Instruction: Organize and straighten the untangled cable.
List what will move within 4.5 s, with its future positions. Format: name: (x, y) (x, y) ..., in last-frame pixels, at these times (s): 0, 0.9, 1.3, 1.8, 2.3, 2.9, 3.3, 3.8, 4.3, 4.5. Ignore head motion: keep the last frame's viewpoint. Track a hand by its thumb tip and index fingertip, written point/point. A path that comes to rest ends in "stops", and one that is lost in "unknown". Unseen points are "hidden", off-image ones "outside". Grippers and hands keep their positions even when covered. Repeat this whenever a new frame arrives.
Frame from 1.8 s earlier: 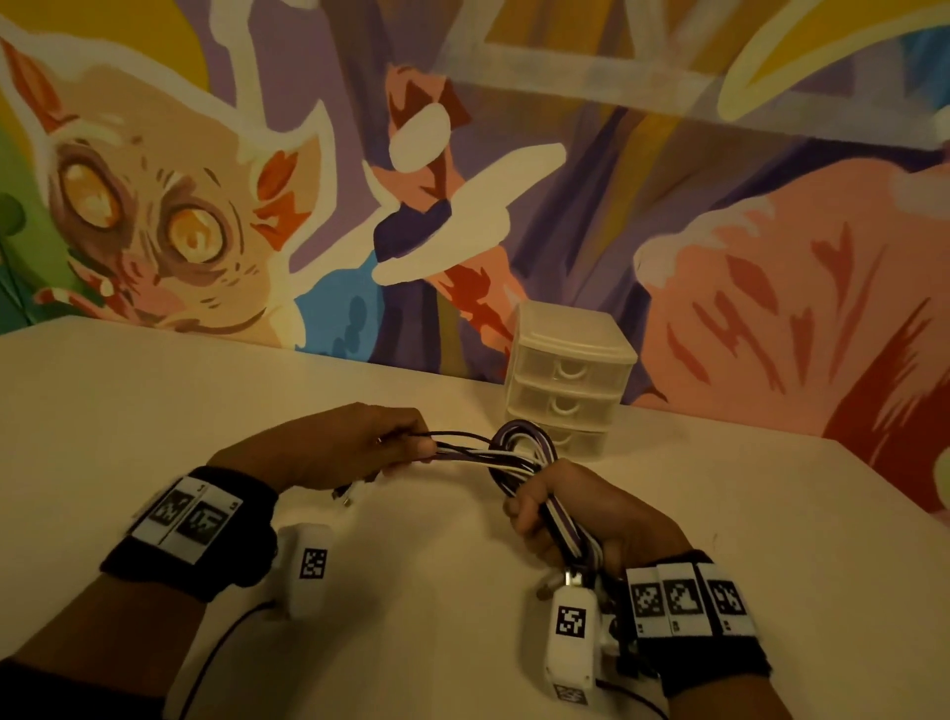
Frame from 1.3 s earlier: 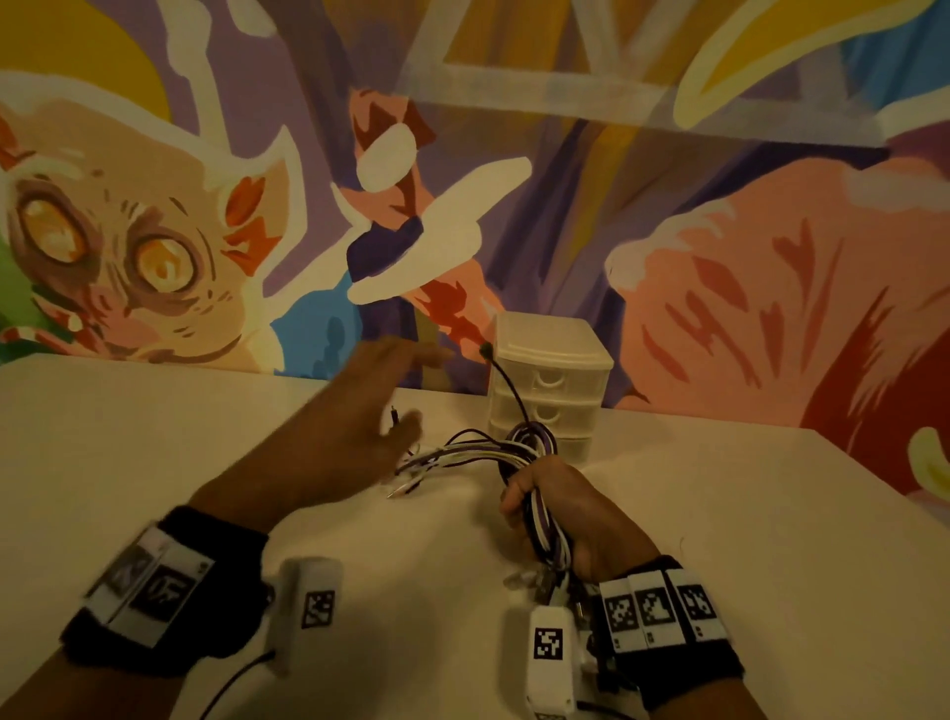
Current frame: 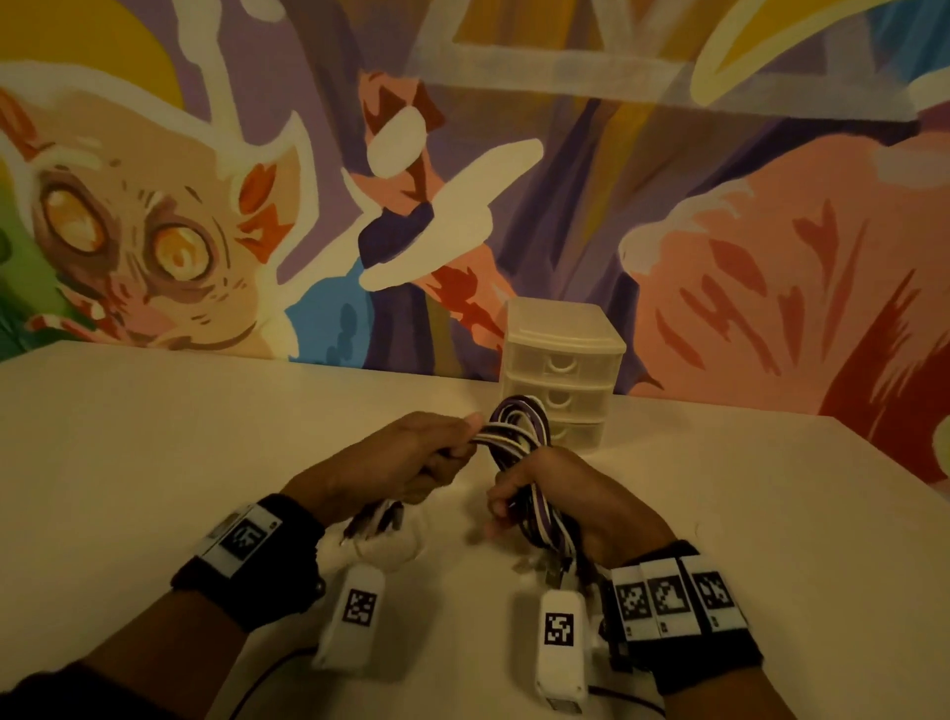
bundle of black and white cables: (528, 468) (508, 480) (515, 456) (530, 432) (537, 429) (577, 461) (566, 454) (590, 466) (627, 467) (625, 462)
left hand: (481, 410)/(455, 453) (462, 392)/(462, 425) (466, 386)/(466, 444) (489, 395)/(496, 465) (497, 414)/(497, 466) (486, 425)/(494, 426) (450, 390)/(480, 408) (473, 412)/(475, 447) (492, 469)/(505, 463) (539, 506)/(542, 489)
right hand: (495, 502)/(499, 511) (472, 429)/(499, 508) (487, 396)/(479, 470) (511, 387)/(509, 423) (502, 385)/(504, 406) (586, 407)/(553, 417) (571, 408)/(534, 421) (599, 422)/(583, 433) (610, 411)/(609, 441) (579, 420)/(581, 432)

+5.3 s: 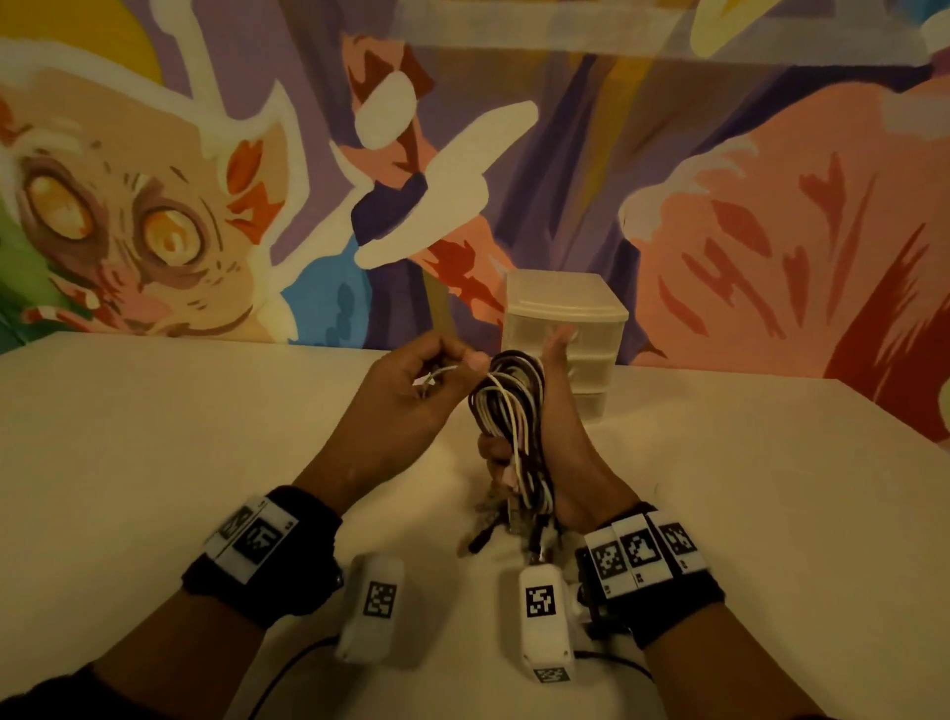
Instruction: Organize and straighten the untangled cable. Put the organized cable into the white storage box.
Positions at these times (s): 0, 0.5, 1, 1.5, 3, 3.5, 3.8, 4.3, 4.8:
bundle of black and white cables: (518, 435) (507, 440) (503, 441) (503, 448) (610, 428) (696, 444) stops
translucent white plastic drawer: (570, 334) (570, 334) (570, 334) (570, 334) (570, 334) (570, 334) (570, 334) (581, 336) (591, 354)
left hand: (480, 364)/(479, 375) (469, 373)/(457, 378) (466, 388)/(456, 396) (476, 418)/(469, 386) (591, 364)/(638, 355) (569, 384)/(568, 334) (556, 393)/(563, 340) (613, 367)/(589, 359) (623, 312)/(578, 333)
right hand: (565, 327)/(481, 400) (465, 439)/(472, 441) (447, 454)/(455, 459) (448, 473)/(460, 480) (560, 428)/(560, 444) (670, 409)/(687, 421) stops

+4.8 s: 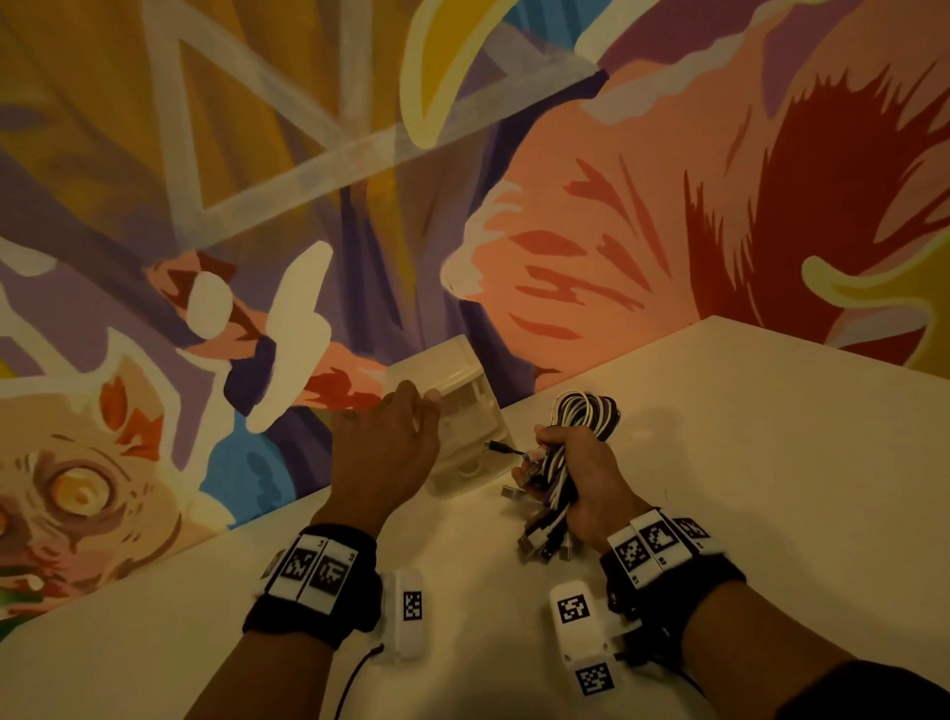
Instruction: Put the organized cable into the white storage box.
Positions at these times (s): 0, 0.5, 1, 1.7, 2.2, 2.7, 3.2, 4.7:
bundle of black and white cables: (564, 463) (567, 461) (587, 452) (604, 428) (444, 342) (414, 435) (435, 424) (428, 442)
translucent white plastic drawer: (457, 422) (460, 442) (456, 459) (506, 457) (496, 446) (482, 458) (484, 458) (494, 449)
left hand: (432, 391)/(417, 420) (438, 449)/(431, 405) (402, 459)/(423, 431) (425, 468)/(446, 466) (389, 430)/(445, 423) (388, 444)/(436, 427) (392, 440)/(437, 426) (406, 437)/(441, 426)
right hand: (532, 436)/(541, 445) (536, 435)/(545, 442) (555, 428)/(568, 435) (563, 413)/(573, 421) (435, 376)/(452, 376) (445, 446)/(435, 436) (443, 447)/(453, 439) (442, 414)/(457, 432)

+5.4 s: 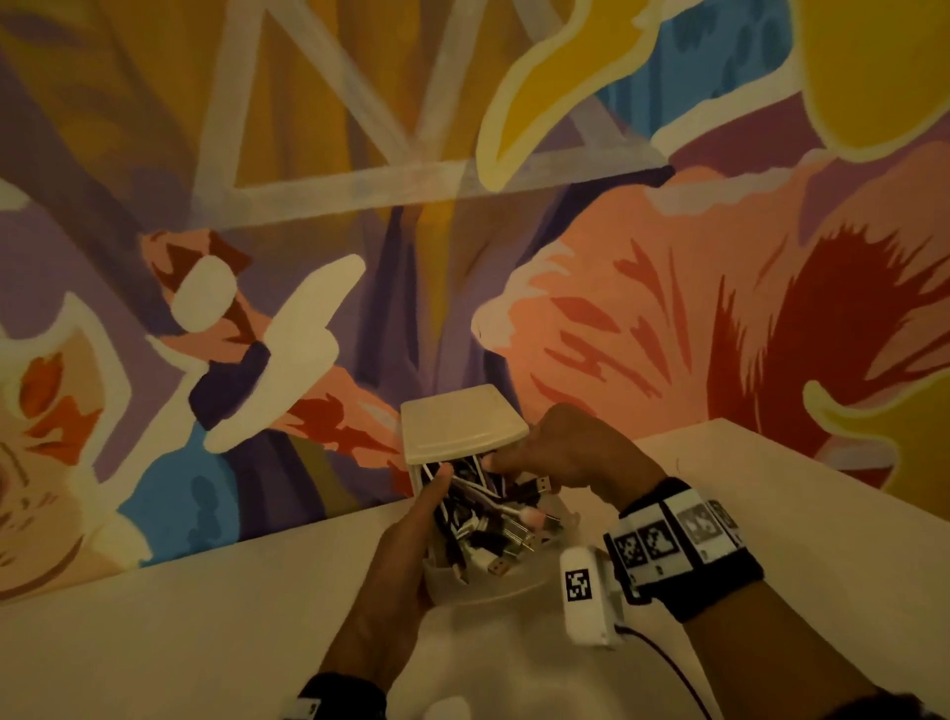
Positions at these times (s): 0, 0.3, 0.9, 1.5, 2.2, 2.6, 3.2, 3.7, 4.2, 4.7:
left hand: (459, 476)/(482, 489) (463, 491)/(481, 506) (455, 495)/(479, 505) (481, 492)/(489, 501) (471, 496)/(485, 500) (474, 506)/(482, 505) (456, 496)/(471, 496) (473, 529)/(424, 486) (467, 518)/(472, 514) (487, 585)/(467, 537)
right hand: (486, 464)/(524, 476) (493, 462)/(531, 444) (500, 465)/(532, 488) (529, 504)/(523, 509) (517, 489)/(523, 492) (507, 471)/(529, 469) (521, 495)/(526, 500) (506, 506)/(540, 486) (496, 507)/(514, 492) (523, 479)/(503, 504)

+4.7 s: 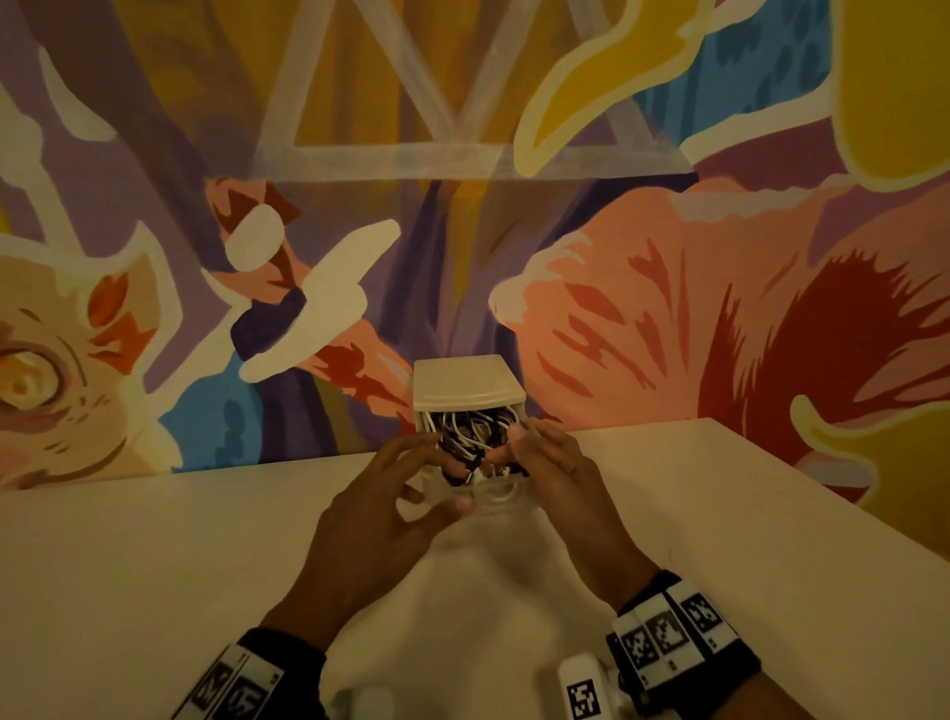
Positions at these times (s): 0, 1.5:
bundle of black and white cables: (475, 441) (489, 424)
translucent white plastic drawer: (487, 475) (491, 446)
left hand: (474, 503)/(462, 468) (467, 455)/(470, 416)
right hand: (515, 426)/(495, 446) (521, 438)/(531, 413)

